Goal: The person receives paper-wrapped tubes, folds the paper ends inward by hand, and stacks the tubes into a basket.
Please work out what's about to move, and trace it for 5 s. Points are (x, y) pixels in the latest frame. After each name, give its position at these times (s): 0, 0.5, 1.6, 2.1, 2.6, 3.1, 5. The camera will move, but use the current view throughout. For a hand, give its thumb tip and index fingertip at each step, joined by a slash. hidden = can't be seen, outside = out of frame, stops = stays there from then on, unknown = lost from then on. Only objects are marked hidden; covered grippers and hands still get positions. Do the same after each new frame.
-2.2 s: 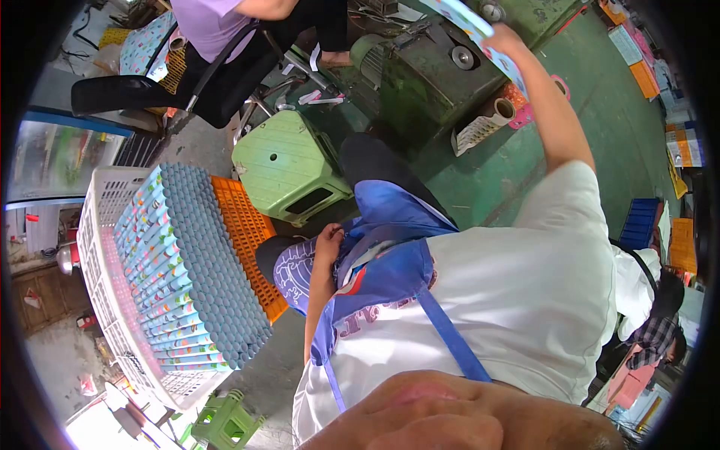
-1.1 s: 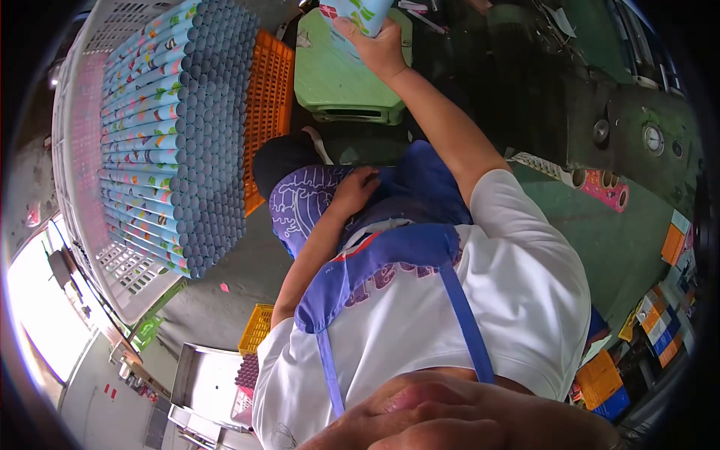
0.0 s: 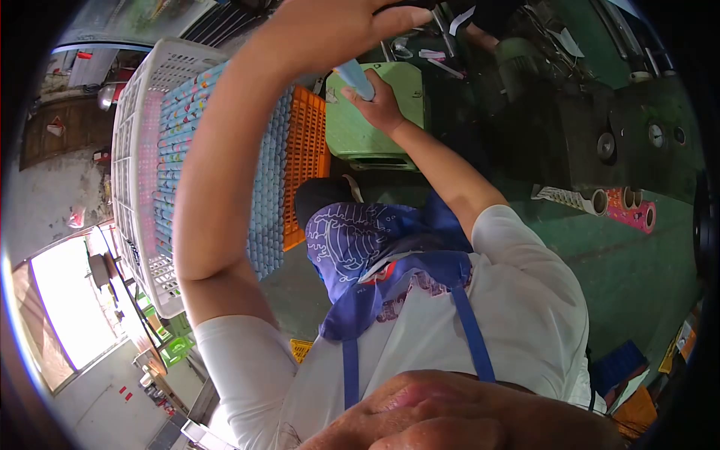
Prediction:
light blue patterned paper-wrapped tube: (349, 72) (340, 98) (286, 200) (222, 187) (217, 184) (230, 187) hidden
left hand: (434, 6)/outside (319, 102)/(325, 81) (284, 217)/(275, 198) (217, 206)/(202, 195) (200, 236)/(187, 227) (191, 219)/(184, 211) (199, 201)/(189, 192)
right hand: (342, 94)/(357, 89) (356, 105)/(364, 92) (322, 202)/(322, 187) (235, 182)/(229, 171) (189, 199)/(190, 180) (192, 199)/(192, 188) (230, 153)/(240, 154)

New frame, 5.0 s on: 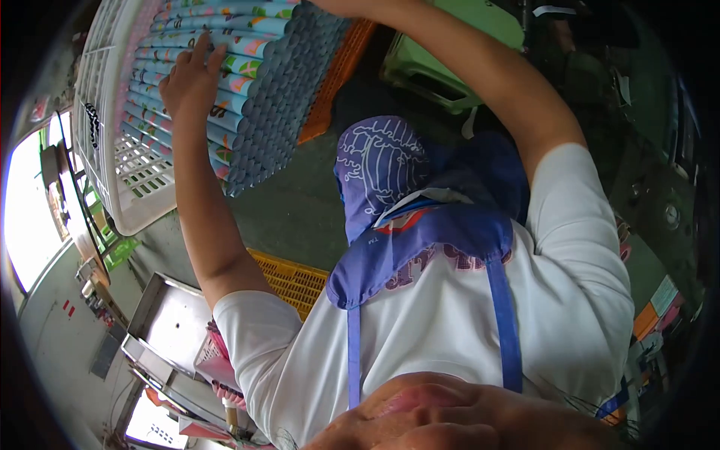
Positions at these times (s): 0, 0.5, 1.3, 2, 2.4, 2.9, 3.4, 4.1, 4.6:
light blue patterned paper-wrapped tube: hidden hidden (670, 175) (540, 38) (521, 21) outside (562, 30) (501, 53) (442, 57)
left hand: (219, 54)/(203, 40) (212, 41)/(204, 37) (210, 41)/(197, 38) (316, 42)/(303, 15) (398, 92)/(397, 76) unknown
right hand: outside/(338, 1) (548, 97)/(545, 89) (663, 178)/(665, 182) (542, 22)/(545, 18) (512, 7)/(516, 4) (500, 16)/(506, 16) (498, 17)/(509, 19) (508, 60)/(523, 53) (473, 81)/(480, 64)

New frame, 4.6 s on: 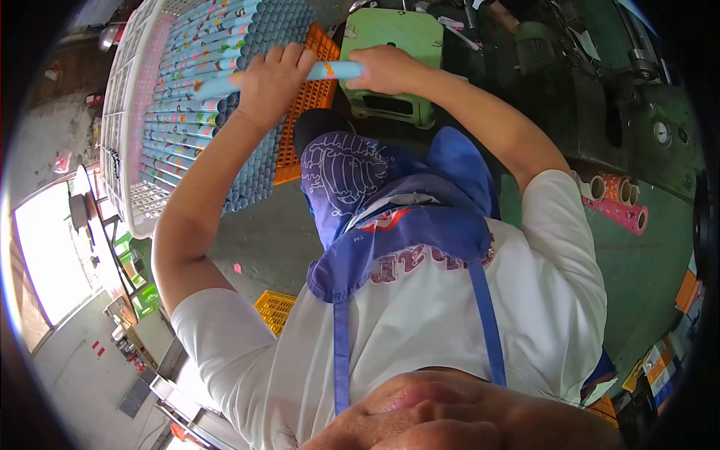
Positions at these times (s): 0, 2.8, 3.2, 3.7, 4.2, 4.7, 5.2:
left hand: (305, 86)/(297, 65) (311, 158)/(304, 143) (395, 164)/(396, 156) (401, 163)/(404, 152) stops
right hand: (359, 78)/(358, 62) (212, 30)/(207, 31) (395, 132)/(389, 127) (405, 148)/(403, 145) (408, 152)/(404, 149) (450, 108)/(449, 105) (633, 67)/(637, 71)

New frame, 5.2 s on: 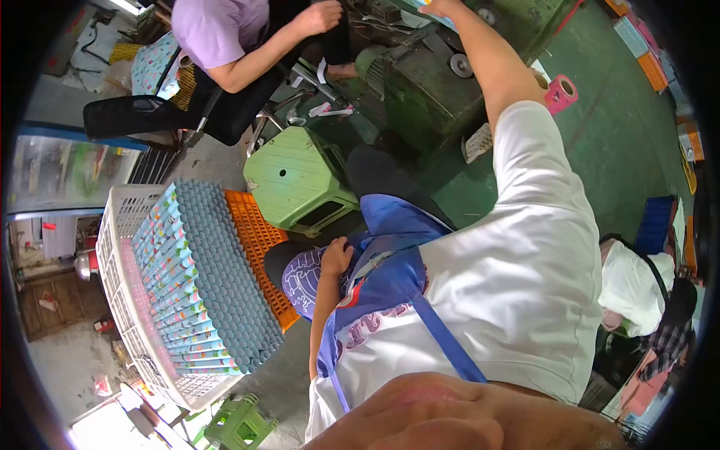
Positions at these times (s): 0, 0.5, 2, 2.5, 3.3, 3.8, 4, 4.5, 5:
light blue patterned paper-wrapped tube: (432, 8) (504, 69) (230, 146) (223, 154) (245, 197) (232, 223) (245, 223) (211, 241) (178, 280)
left hand: (351, 247)/(345, 242) (351, 248)/(348, 242) (172, 152)/(167, 138) (221, 86)/(218, 77) (220, 234)/(211, 218) (214, 244)/(201, 237) (233, 258)/(219, 250) (219, 261)/(203, 250) (218, 352)/(206, 354)
right hand: (421, 5)/(427, 2) (496, 75)/(504, 68) (243, 172)/(250, 163) (244, 175)/(252, 165) (263, 182)/(257, 171) (264, 209)/(260, 196) (261, 211)/(252, 201) (238, 235)/(232, 224) (182, 277)/(182, 273)

